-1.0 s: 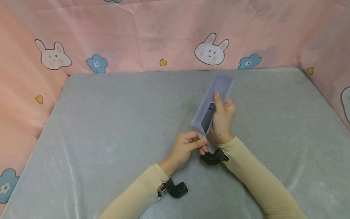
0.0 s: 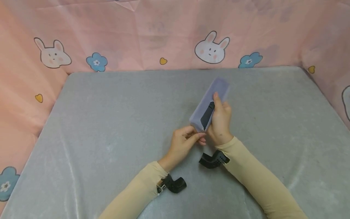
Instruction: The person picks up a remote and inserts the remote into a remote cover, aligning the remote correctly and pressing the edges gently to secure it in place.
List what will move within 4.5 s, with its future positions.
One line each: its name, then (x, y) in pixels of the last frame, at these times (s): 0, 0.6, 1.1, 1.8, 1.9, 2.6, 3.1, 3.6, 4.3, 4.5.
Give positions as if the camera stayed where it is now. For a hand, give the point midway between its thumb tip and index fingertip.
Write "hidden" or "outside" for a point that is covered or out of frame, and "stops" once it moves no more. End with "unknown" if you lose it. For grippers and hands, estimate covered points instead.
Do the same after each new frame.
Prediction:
remote control in translucent purple cover: (210, 105) (215, 99) (206, 101) (207, 100) (206, 100) (212, 99) (204, 102) (200, 101) (202, 103) (203, 103)
left hand: (208, 137) (210, 135) (201, 124) (201, 126) (201, 125) (201, 131) (207, 127) (201, 125) stops
right hand: (219, 94) (222, 89) (211, 90) (210, 89) (210, 89) (217, 89) (207, 93) (205, 93) (206, 89) (206, 89)

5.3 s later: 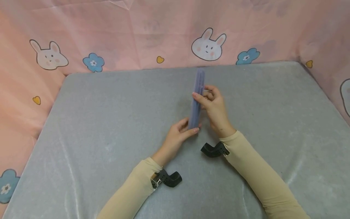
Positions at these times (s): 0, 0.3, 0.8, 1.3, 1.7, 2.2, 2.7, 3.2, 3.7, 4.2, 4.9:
remote control in translucent purple cover: (197, 101) (191, 102) (190, 103) (189, 104) (188, 104) (179, 115) (176, 120) (175, 121) (178, 122) (173, 125) (184, 106)
left hand: (202, 124) (200, 125) (198, 125) (197, 124) (196, 120) (166, 99) (161, 100) (158, 100) (162, 100) (164, 99) (185, 119)
right hand: (203, 90) (199, 94) (194, 99) (193, 100) (192, 102) (183, 112) (179, 117) (176, 115) (177, 117) (177, 122) (190, 102)

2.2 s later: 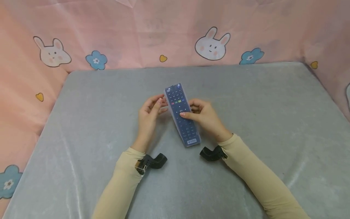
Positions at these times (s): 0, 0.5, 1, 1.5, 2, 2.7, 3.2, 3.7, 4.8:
remote control in translucent purple cover: (182, 115) (178, 120) (178, 121) (181, 121) (176, 124) (187, 106) (178, 100) (178, 109) (180, 112)
left hand: (169, 99) (164, 99) (161, 99) (164, 100) (167, 98) (188, 119) (181, 113) (182, 119) (181, 121)
right hand: (186, 112) (181, 116) (179, 115) (179, 117) (180, 122) (193, 102) (189, 110) (189, 115) (192, 119)

